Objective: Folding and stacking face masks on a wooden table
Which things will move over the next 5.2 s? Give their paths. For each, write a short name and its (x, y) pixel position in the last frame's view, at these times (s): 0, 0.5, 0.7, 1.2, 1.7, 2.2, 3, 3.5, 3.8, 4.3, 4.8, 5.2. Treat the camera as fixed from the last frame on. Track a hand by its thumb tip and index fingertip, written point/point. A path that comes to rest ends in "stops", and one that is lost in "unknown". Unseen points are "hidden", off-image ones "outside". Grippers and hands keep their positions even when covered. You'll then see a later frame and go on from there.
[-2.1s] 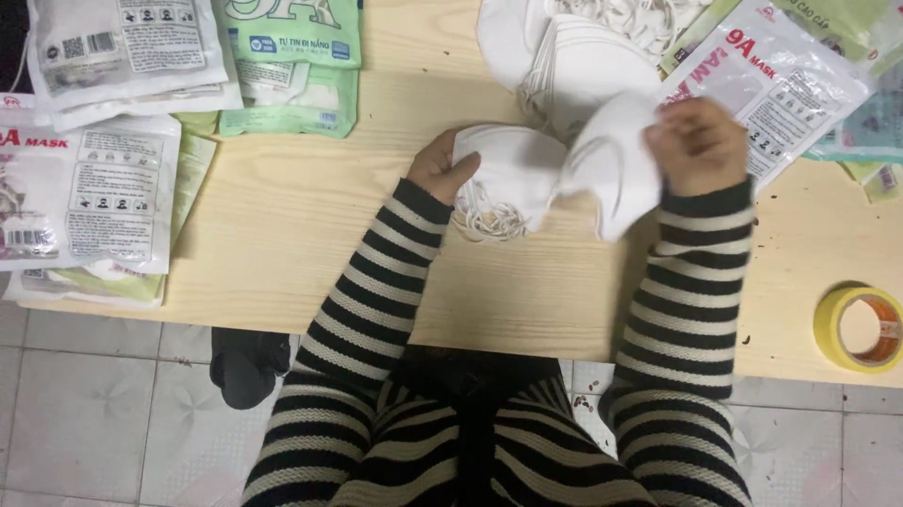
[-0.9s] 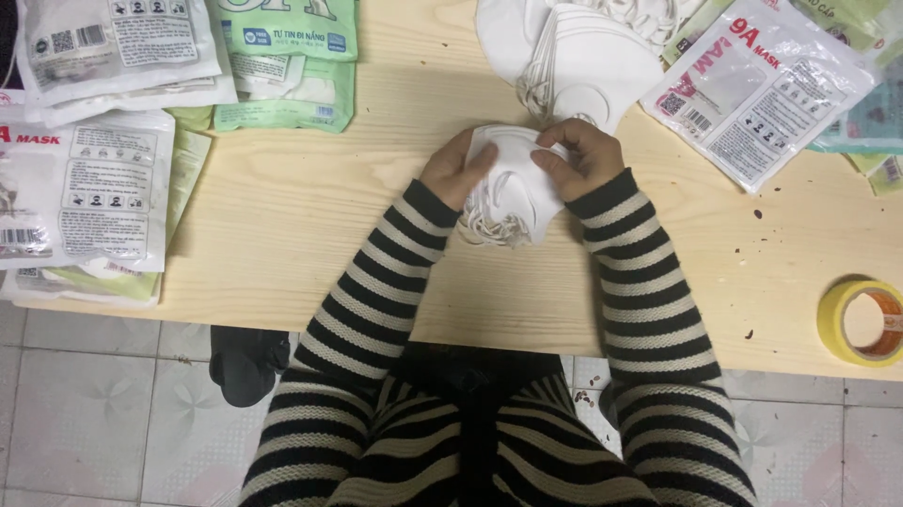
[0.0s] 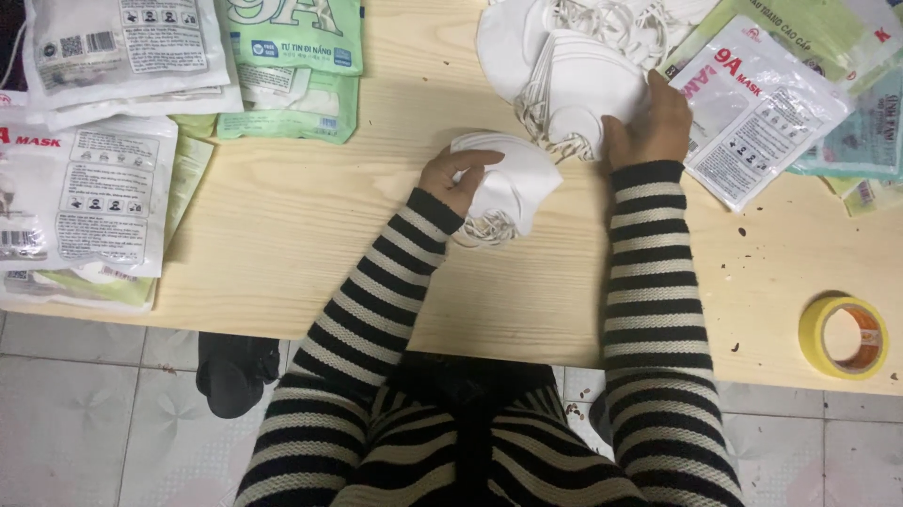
white face mask: (595, 99) (582, 121) (537, 155) (513, 169) (514, 170) hidden hidden hidden hidden hidden hidden hidden
white face mask: hidden hidden (587, 81) (587, 81) (584, 97) (529, 167) (514, 174) (514, 174) (520, 175) (520, 175) hidden hidden
white face mask: hidden hidden hidden hidden hidden (588, 78) (588, 78) (588, 78) (588, 78) (583, 87) (549, 167) (525, 171)
left hand: (476, 168)/(498, 161) (475, 163)/(494, 156) (478, 149)/(486, 146) (480, 149)/(479, 169) (480, 150)/(471, 174) (479, 142)/(483, 145) (490, 146)/(495, 149) (482, 151)/(486, 155) (486, 150)/(463, 178) (486, 151)/(466, 171) (484, 146)/(482, 170) (487, 146)/(486, 167)
right hand: (607, 119)/(652, 72) (631, 110)/(639, 111) (576, 132)/(585, 125) (606, 103)/(628, 82) (624, 97)/(632, 100) (558, 139)/(573, 135) (548, 145)/(560, 143) (549, 139)/(562, 138) (597, 96)/(631, 63) (629, 84)/(632, 79) (581, 134)/(593, 125) (552, 154)/(564, 152)

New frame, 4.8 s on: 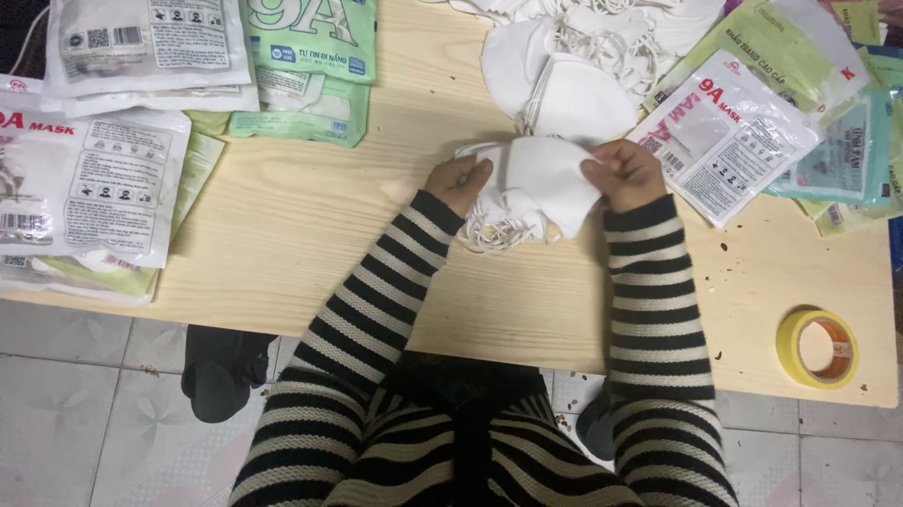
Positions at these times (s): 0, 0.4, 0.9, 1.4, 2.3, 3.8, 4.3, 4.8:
white face mask: (550, 183) (527, 187) (526, 187) (525, 192) hidden hidden hidden hidden
white face mask: (587, 96) (587, 96) (587, 96) (587, 96) (561, 165) (524, 187) stops
left hand: (487, 161)/(484, 184) (490, 162)/(487, 182) (503, 163)/(505, 172) (491, 172)/(494, 174) (477, 157)/(483, 153) (486, 156)/(494, 153) (485, 162)/(498, 172) (485, 157)/(494, 172)
right hand: (581, 155)/(592, 147) (552, 172)/(563, 171) (551, 167)/(559, 163) (593, 133)/(629, 93) (597, 146)/(610, 137) (600, 120)/(622, 100) (593, 123)/(634, 83) (614, 110)/(625, 109)

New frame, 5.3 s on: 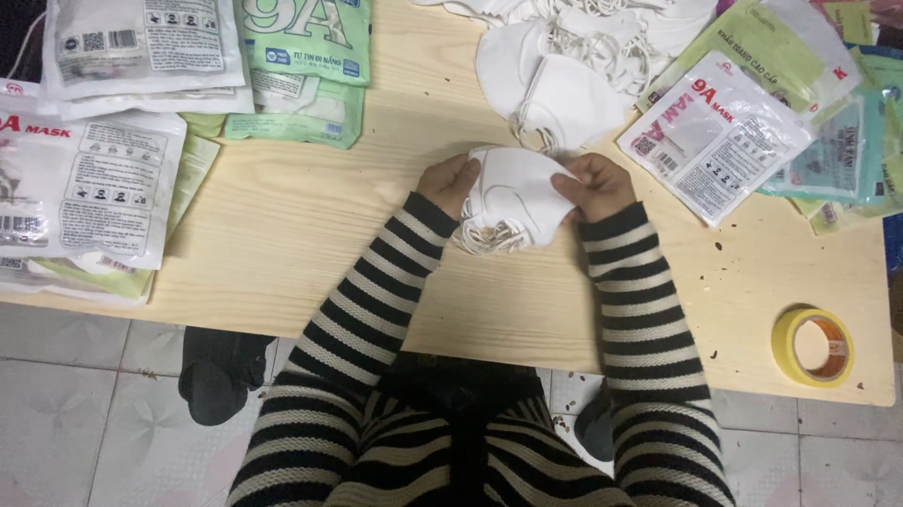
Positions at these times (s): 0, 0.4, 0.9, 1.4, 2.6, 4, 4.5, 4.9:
white face mask: (574, 101) (574, 101) (574, 101) (570, 100) (524, 184) (524, 189) hidden hidden
white face mask: hidden hidden hidden hidden (575, 100) (595, 110) (527, 184) (521, 186)
right hand: (550, 172)/(563, 165) (545, 175)/(556, 170) (555, 163)/(566, 159) (586, 129)/(621, 95) (565, 173)/(574, 168) (646, 107)/(652, 107) (569, 167)/(571, 164) (560, 171)/(563, 168)

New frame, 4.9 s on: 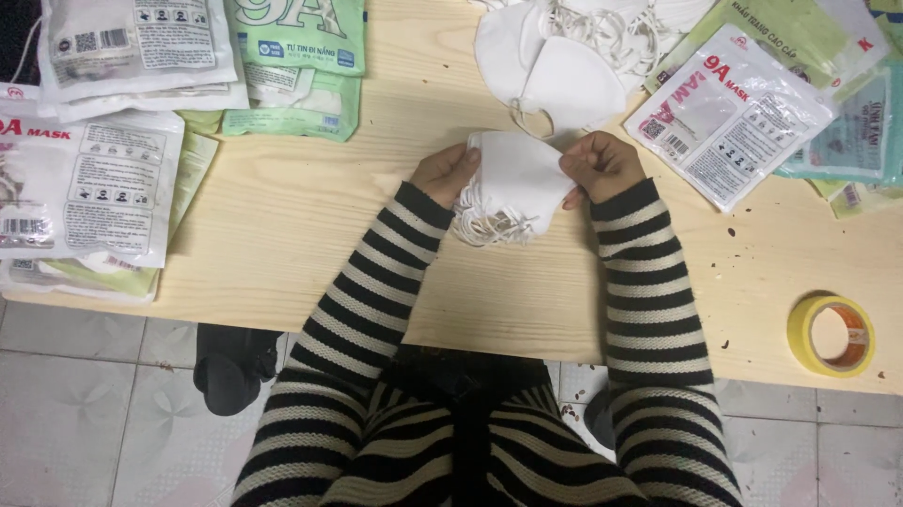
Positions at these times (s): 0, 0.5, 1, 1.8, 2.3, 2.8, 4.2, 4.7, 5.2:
white face mask: (573, 85) (570, 83) (623, 73) (530, 190) (522, 186) (530, 187) stops
small bunch of white masks: hidden (510, 54) (510, 54) (510, 54) (507, 30) (580, 81) (631, 98) (541, 87) (538, 93)
left hand: (479, 146)/(489, 145) (486, 158)/(496, 153) (486, 156)/(494, 151) (500, 168)/(504, 159) (498, 171)/(506, 172) (496, 168)/(506, 153) stops
right hand: (562, 161)/(565, 157) (596, 106)/(623, 87) (678, 74)/(687, 74) (582, 115)/(586, 103) (531, 90)/(524, 54) (628, 78)/(653, 60) (665, 105)/(704, 45) (582, 52)/(604, 18) (546, 106)/(560, 36)

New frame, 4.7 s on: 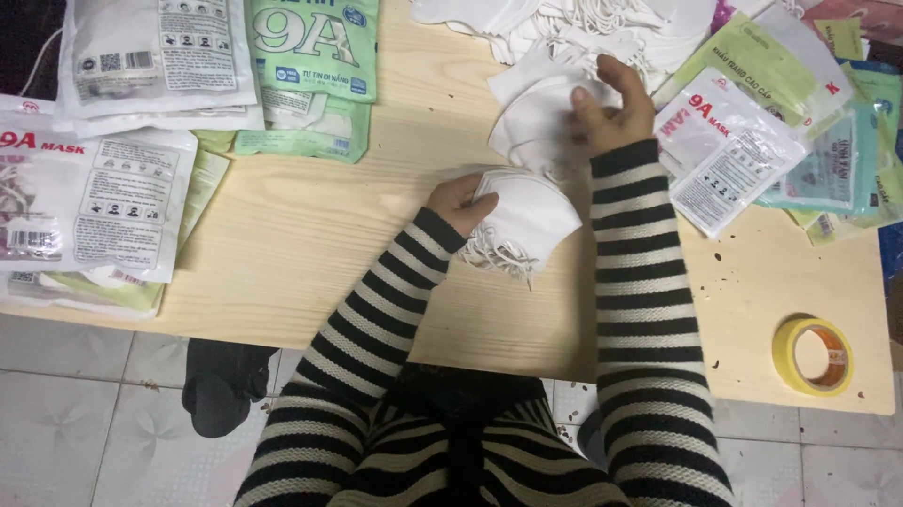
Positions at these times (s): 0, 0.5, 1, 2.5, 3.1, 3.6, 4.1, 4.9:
small bunch of white masks: (547, 124) (540, 127) (562, 136) (573, 130) stops
white face mask: hidden hidden (577, 140) (525, 210) (525, 209) (523, 194) (524, 195) hidden
white face mask: hidden hidden hidden (578, 140) (578, 142) (609, 138) (661, 203) (526, 202)
left hand: (495, 195)/(506, 183) (493, 195)/(506, 181) (500, 187)/(500, 180) (486, 187)/(484, 187) (487, 186)/(487, 179) (481, 171)/(487, 165) (484, 172)/(485, 161) (494, 174)/(495, 164)
right hand: (580, 91)/(599, 61) (543, 137)/(557, 74) (598, 144)/(612, 129) (593, 157)/(623, 128) (589, 164)/(620, 128) (647, 136)/(659, 134) (643, 167)/(631, 150) (567, 159)/(571, 156)

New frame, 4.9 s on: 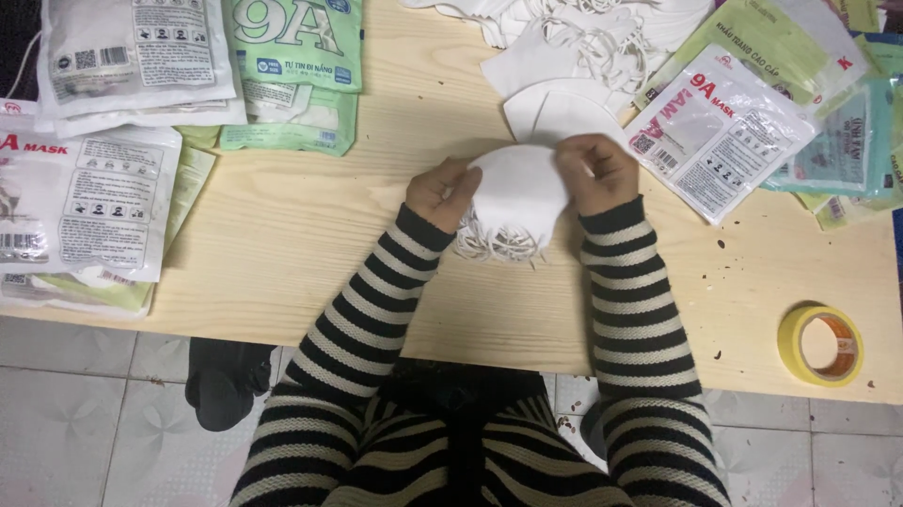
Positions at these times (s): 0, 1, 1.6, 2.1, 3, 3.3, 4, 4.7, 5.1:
stack of folded white masks: (511, 214) (503, 212) (510, 218) (482, 229) stops
white face mask: (576, 115) (626, 128) (517, 193) (487, 149) (509, 168) (489, 178) hidden hidden hidden
white face mask: hidden (554, 113) (554, 113) (560, 101) (662, 121) (565, 219) (517, 204) (510, 199) (503, 196)
left hand: (484, 164)/(485, 154) (461, 155)/(470, 147) (477, 161)/(484, 148) (432, 143)/(431, 139) (455, 151)/(466, 136) (468, 154)/(480, 141) (465, 157)/(481, 146) (464, 158)/(483, 158) (466, 153)/(479, 152)
right hand: (561, 147)/(565, 144) (662, 125)/(672, 121) (538, 166)/(545, 158) (582, 105)/(574, 90) (724, 78)/(744, 71) (597, 162)/(605, 142) (547, 151)/(553, 146) (544, 143)/(552, 143) (551, 143)/(558, 139)

